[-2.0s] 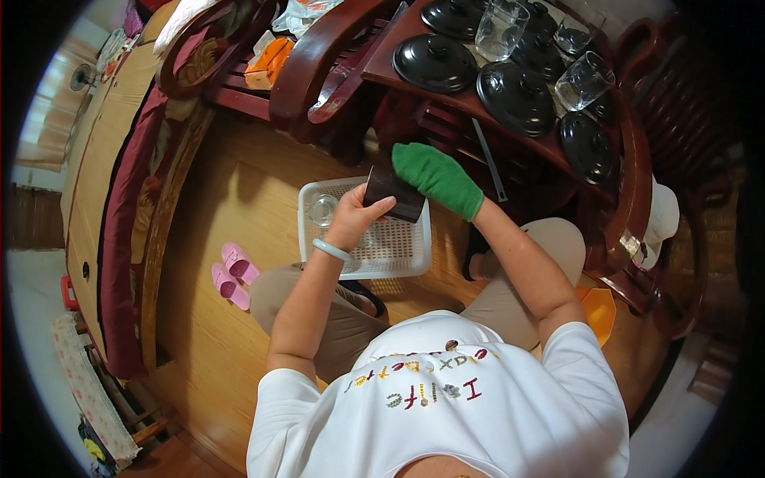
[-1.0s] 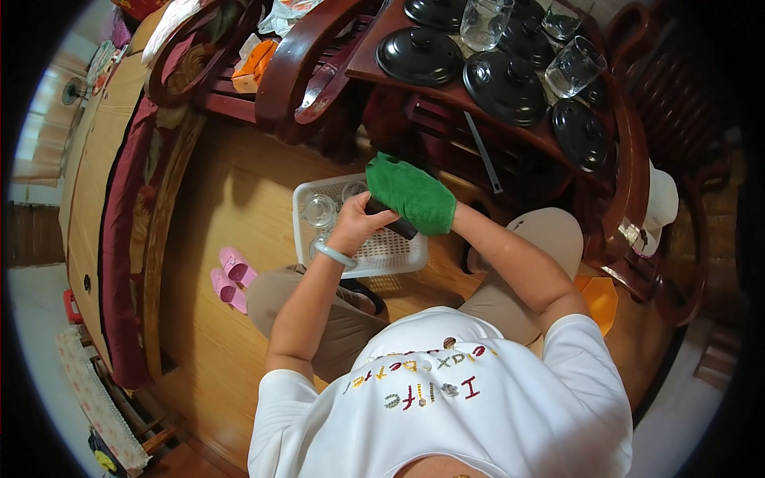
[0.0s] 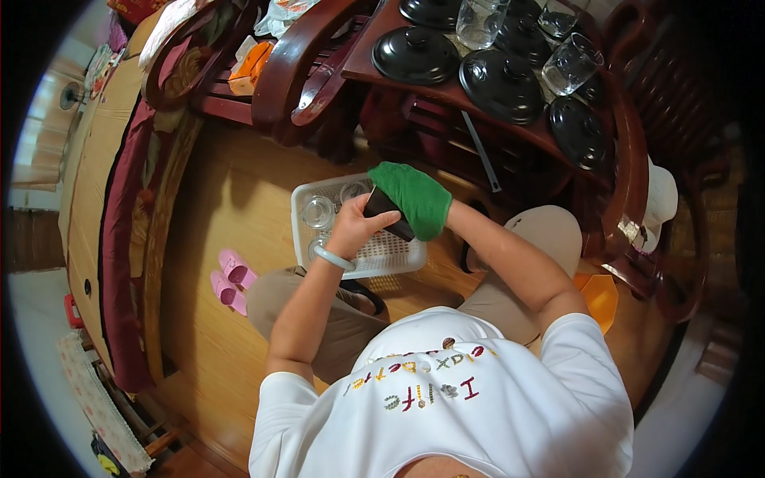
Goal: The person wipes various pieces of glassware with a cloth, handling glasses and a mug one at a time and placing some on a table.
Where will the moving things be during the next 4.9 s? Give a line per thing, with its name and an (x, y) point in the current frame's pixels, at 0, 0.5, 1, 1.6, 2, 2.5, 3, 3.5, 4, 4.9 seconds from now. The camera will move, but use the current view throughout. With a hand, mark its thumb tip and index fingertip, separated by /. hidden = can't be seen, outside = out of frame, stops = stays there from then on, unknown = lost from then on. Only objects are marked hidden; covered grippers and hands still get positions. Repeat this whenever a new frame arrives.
dark mug with white interior: (390, 213) (393, 201) (390, 195) (375, 194) (366, 190) (375, 185) (360, 170) (374, 173) (372, 182) outside
green cloth: (414, 197) (430, 190) (426, 182) (412, 202) (409, 197) (420, 182) (424, 184) (429, 183) (417, 190) (398, 198)
left hand: (398, 216)/(395, 208) (391, 226)/(390, 215) (394, 214)/(394, 201) (396, 216)/(395, 207) (394, 212)/(392, 203) (390, 208)/(389, 201) (368, 191)/(367, 175) (379, 191)/(378, 177) (388, 203)/(387, 187) (366, 15)/(347, 7)
right hand: (396, 220)/(379, 184) (411, 224)/(393, 190) (400, 195)/(389, 158) (386, 200)/(387, 187) (386, 202)/(385, 191) (397, 167)/(399, 162) (392, 160)/(392, 158) (403, 154)/(391, 159) (401, 161)/(399, 150) (385, 199)/(378, 184)

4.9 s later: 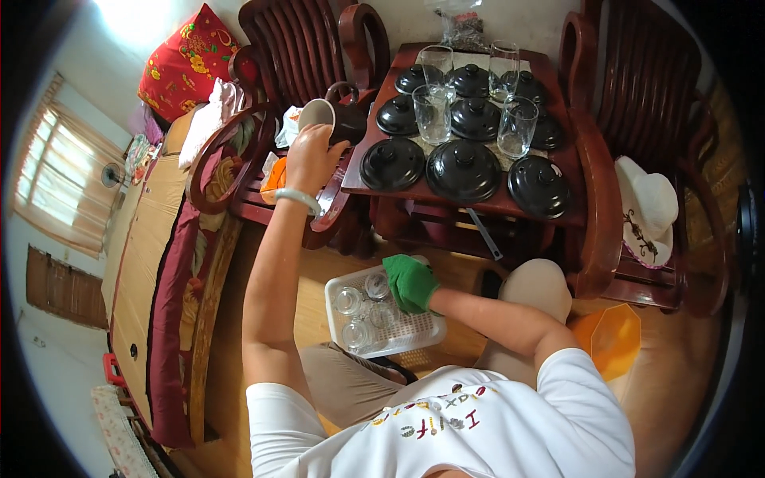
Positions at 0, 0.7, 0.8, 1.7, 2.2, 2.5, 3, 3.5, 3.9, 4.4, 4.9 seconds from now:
dark mug with white interior: (335, 122) (356, 125) (363, 122) (362, 125) (355, 126) stops
green cloth: (410, 282) (406, 282) (409, 281) (410, 280) (428, 251) (427, 250) (433, 253) (431, 260) stops
glass mug with yellow print: (377, 286) (377, 286) (377, 286) (377, 286) (377, 286) (377, 286) (377, 286) (378, 285) (379, 286) (401, 281) (403, 300)
left hand: (345, 141)/(331, 137) (356, 139)/(347, 123) (363, 135)/(354, 119) (356, 106)/(348, 102) (365, 262)/(353, 269) (360, 293)/(360, 295) (375, 294)/(368, 286) (380, 294)/(367, 274) (381, 291)/(368, 280) (395, 278)/(389, 276) (402, 336)/(392, 328)
right hand: (398, 284)/(392, 272) (389, 279)/(388, 275) (388, 279)/(386, 276) (388, 272)/(385, 278) (408, 247)/(406, 243) (409, 246)/(409, 238) (416, 252)/(418, 250) (412, 257)/(414, 254) (416, 260)/(417, 259) (412, 261)/(414, 257) (407, 259)/(409, 255)

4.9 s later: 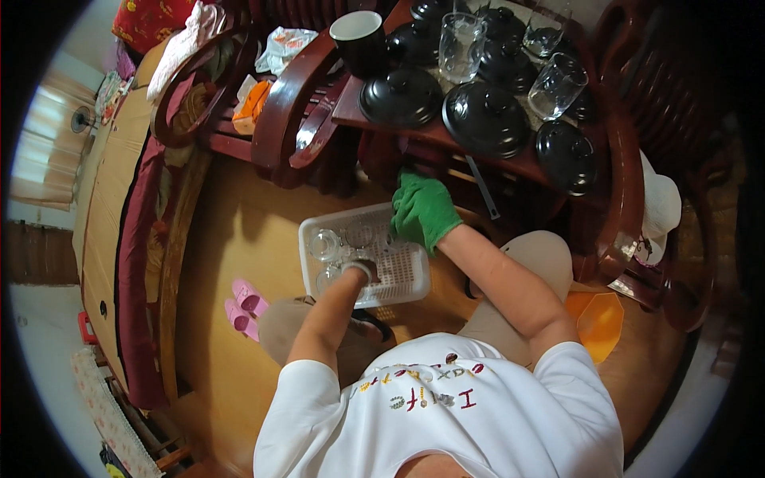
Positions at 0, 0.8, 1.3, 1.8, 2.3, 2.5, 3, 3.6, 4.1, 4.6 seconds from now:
green cloth: (423, 210) (404, 218) (389, 236) (412, 237) (404, 230) (393, 237) (411, 233) (409, 230) stops
glass mug with yellow print: (388, 250) (387, 284) (389, 271) (392, 248) (365, 226) (368, 228) (375, 231) (369, 215) (376, 228) (376, 228)
left hand: (380, 285)/(370, 275) (387, 277)/(384, 277) (364, 232)/(362, 225) (384, 247)/(380, 254) (365, 222)/(363, 230) (371, 217)/(372, 224) (379, 242)/(373, 246) (376, 224)/(375, 228) (384, 242)/(378, 246) (387, 241)/(380, 245)
right hand: (399, 206)/(402, 203) (388, 214)/(387, 206) (366, 242)/(370, 239) (381, 232)/(375, 223) (375, 233)/(379, 221) (379, 232)/(379, 220) (384, 250)/(380, 223) (386, 223)/(392, 210) (388, 237)/(383, 213) (390, 231)/(391, 208)

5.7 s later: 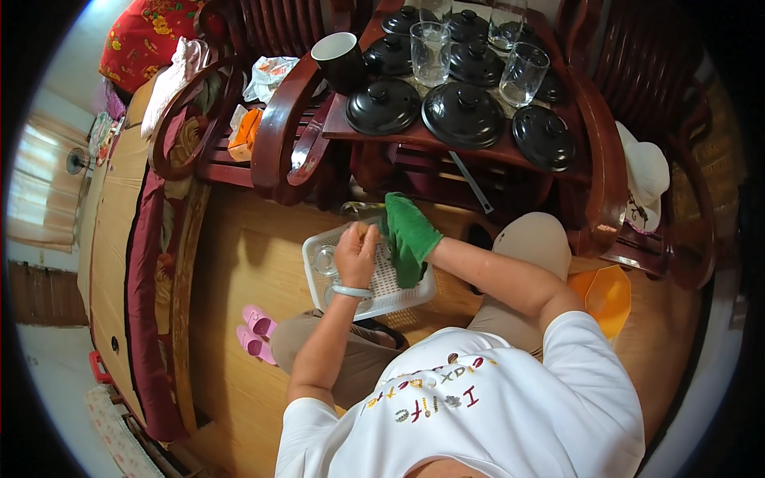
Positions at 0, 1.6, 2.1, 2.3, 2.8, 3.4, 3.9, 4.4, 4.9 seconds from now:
green cloth: (409, 237) (411, 214) (408, 234) (412, 231) (414, 229) (414, 232) stops
glass mug with yellow print: (367, 221) (385, 241) (392, 249) (391, 243) (373, 223) (374, 226) stops
left hand: (369, 227)/(368, 236) (378, 240)/(380, 239) (388, 258)/(386, 256) (377, 259)/(379, 259) (381, 245)/(379, 238) (372, 246)/(370, 241) (375, 249)/(373, 243) (379, 258)/(370, 256) (374, 250)/(370, 240)
right hand: (386, 212)/(387, 220) (377, 223)/(376, 214) (380, 239)/(368, 223) (382, 228)/(368, 230) (390, 198)/(383, 209) (388, 209)/(378, 220) (386, 214)/(382, 221) (381, 219)/(377, 223) (383, 206)/(381, 216)

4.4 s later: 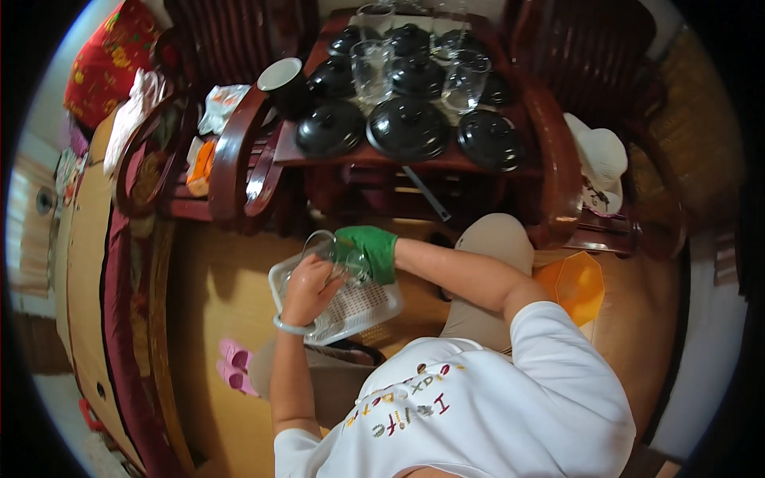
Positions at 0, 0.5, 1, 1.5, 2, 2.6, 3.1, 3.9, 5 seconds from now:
green cloth: (369, 251) (366, 254) (372, 241) (372, 247) (376, 244) (388, 281) stops
glass mug with yellow print: (337, 257) (333, 253) (334, 237) (333, 245) (316, 250) (314, 254) (319, 251) (511, 18) (482, 20)
left hand: (342, 280)/(332, 279) (335, 273)/(331, 264) (336, 263)/(326, 243) (334, 265)/(326, 264) (311, 262)/(303, 261) (308, 258)/(299, 259) (324, 262)/(320, 260) (278, 244)/(285, 245) (299, 246)/(303, 251)
right hand: (340, 241)/(337, 246) (339, 228)/(339, 238) (347, 212)/(342, 223) (344, 224)/(341, 236) (363, 253)/(366, 252) (384, 269)/(388, 266) (329, 255)/(341, 261) (584, 61)/(578, 88) (491, 17)/(485, 27)

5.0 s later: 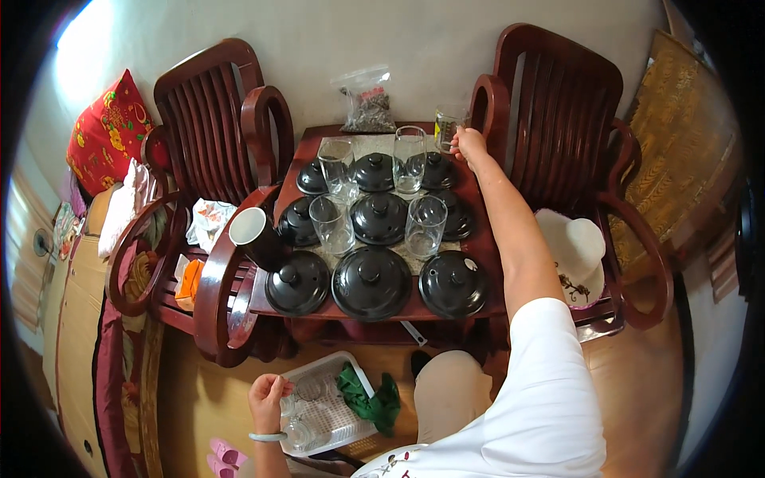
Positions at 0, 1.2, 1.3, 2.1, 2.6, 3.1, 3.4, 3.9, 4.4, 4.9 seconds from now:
green cloth: (369, 398) (369, 398) (369, 398) (369, 398) (369, 398) (369, 398) (369, 398) (363, 393) (319, 400) (283, 407)
glass mug with blue print: (310, 388) (310, 388) (310, 388) (323, 383) (322, 396) (301, 394) (300, 394) (289, 388) (279, 388) hidden
left hand: (279, 378)/(283, 382) (250, 380)/(256, 379) (240, 384)/(246, 382) (247, 381)/(252, 381) (266, 380)/(268, 378) (274, 381)/(282, 395) (283, 383)/(290, 397) (280, 380)/(289, 391) (268, 375)/(277, 387) (273, 390)/(283, 376)
right hand: (457, 126)/(452, 138) (350, 264)/(343, 266) (305, 386)/(305, 384) (337, 399)/(336, 394) (321, 387)/(327, 384) (303, 371)/(313, 379) (325, 354)/(324, 361) (378, 406)/(381, 400) (319, 365)/(315, 371) (288, 409)/(271, 386)

